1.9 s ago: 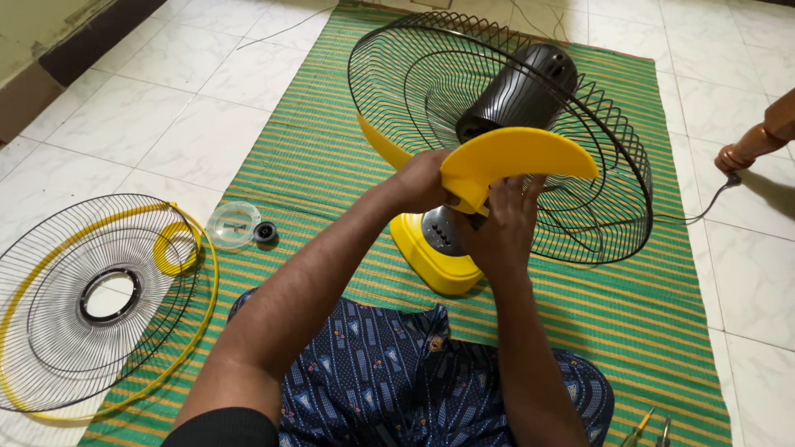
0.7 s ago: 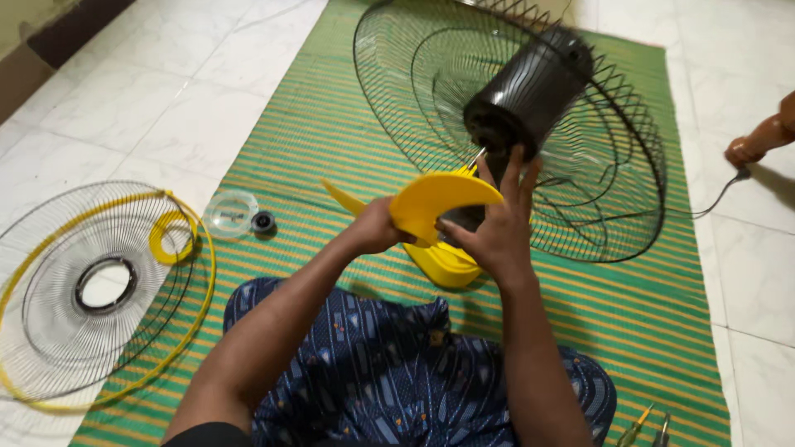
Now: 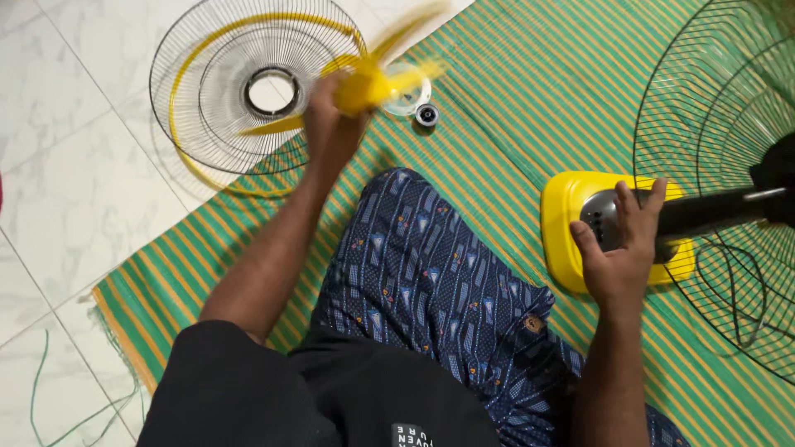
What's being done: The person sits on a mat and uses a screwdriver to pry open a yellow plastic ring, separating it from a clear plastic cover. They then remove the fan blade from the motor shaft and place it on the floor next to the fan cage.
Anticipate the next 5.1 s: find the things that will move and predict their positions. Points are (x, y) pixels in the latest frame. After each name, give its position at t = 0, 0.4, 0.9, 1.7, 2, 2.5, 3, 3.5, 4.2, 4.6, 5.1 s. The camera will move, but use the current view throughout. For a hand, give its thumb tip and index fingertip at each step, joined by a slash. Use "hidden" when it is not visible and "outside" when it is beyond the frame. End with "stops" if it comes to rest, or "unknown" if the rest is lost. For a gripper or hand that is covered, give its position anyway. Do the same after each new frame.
yellow three-blade fan propeller: (360, 87) (285, 88) (300, 94) (291, 97) stops
black and yellow table fan body with rear cage: (752, 199) (752, 199) (752, 199) (752, 199) (752, 199) (752, 199) outside outside outside (794, 174) outside
black plastic cage lock nut: outside outside outside outside outside outside (779, 188) (782, 191) (778, 192) (756, 185) (764, 184)
left hand: (373, 101)/(354, 88) (289, 101)/(281, 87) (388, 114)/(382, 87) (597, 369)/(633, 335) outside/(698, 441) (770, 233)/(778, 217) (784, 234)/(758, 183) (783, 233)/(754, 178) (772, 229)/(763, 180) (742, 199)/(743, 169) (749, 194)/(752, 156)
right hand: (575, 225)/(619, 187) (593, 226)/(629, 187) (660, 240)/(705, 202) outside (786, 269)/outside (769, 267)/(778, 246) (761, 261)/(750, 237) (763, 252)/(735, 233) (775, 254)/(745, 226) (787, 257)/(749, 227) (787, 256)/(753, 228)

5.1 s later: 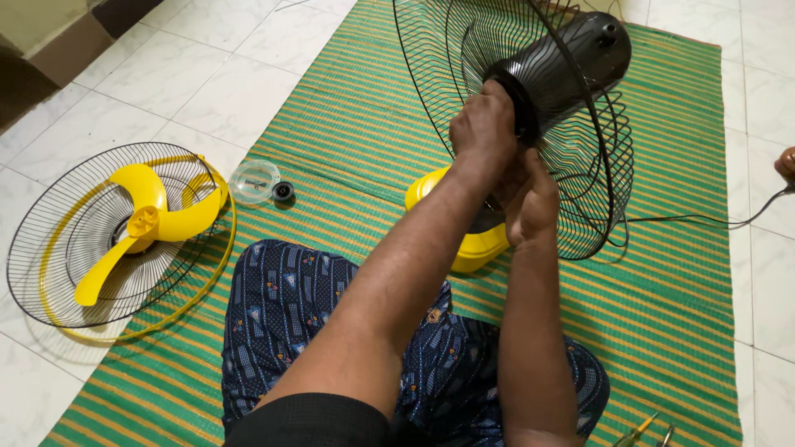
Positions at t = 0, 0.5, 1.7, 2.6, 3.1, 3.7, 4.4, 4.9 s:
left hand: (504, 123)/(486, 98) (499, 109)/(485, 99) (511, 123)/(490, 106) (509, 130)/(491, 115) (515, 135)/(508, 136) (511, 128)/(484, 130) (502, 123)/(494, 106) (514, 128)/(494, 112)
right hand: (534, 150)/(511, 143) (538, 157)/(532, 138) (646, 187)/(618, 137) (643, 194)/(620, 152) (650, 193)/(625, 154) (657, 198)/(613, 161) (640, 197)/(590, 168) (639, 202)/(588, 176)

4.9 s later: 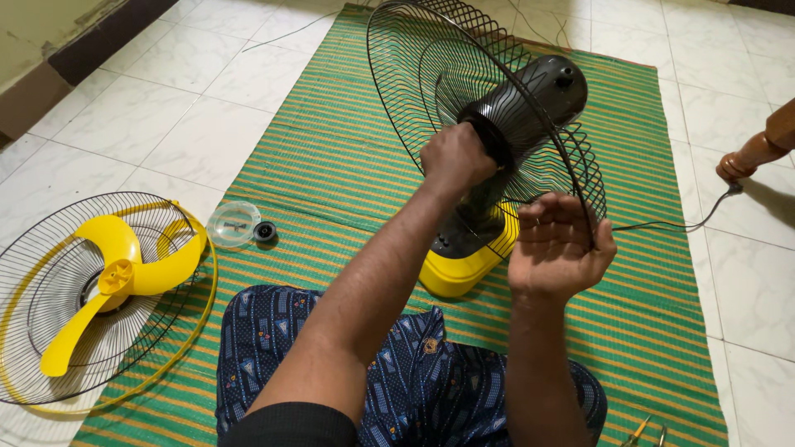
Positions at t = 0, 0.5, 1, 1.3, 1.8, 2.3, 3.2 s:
left hand: (489, 160)/(469, 146) (491, 163)/(469, 147) (493, 169)/(479, 178) (498, 170)/(479, 176) (484, 164)/(470, 147) (486, 165)/(471, 161) (494, 152)/(475, 184)
right hand: (612, 225)/(564, 204) (618, 243)/(582, 197) (635, 256)/(597, 196) (540, 207)/(524, 181) (512, 194)/(497, 188) (518, 193)/(494, 185) (520, 193)/(499, 186)

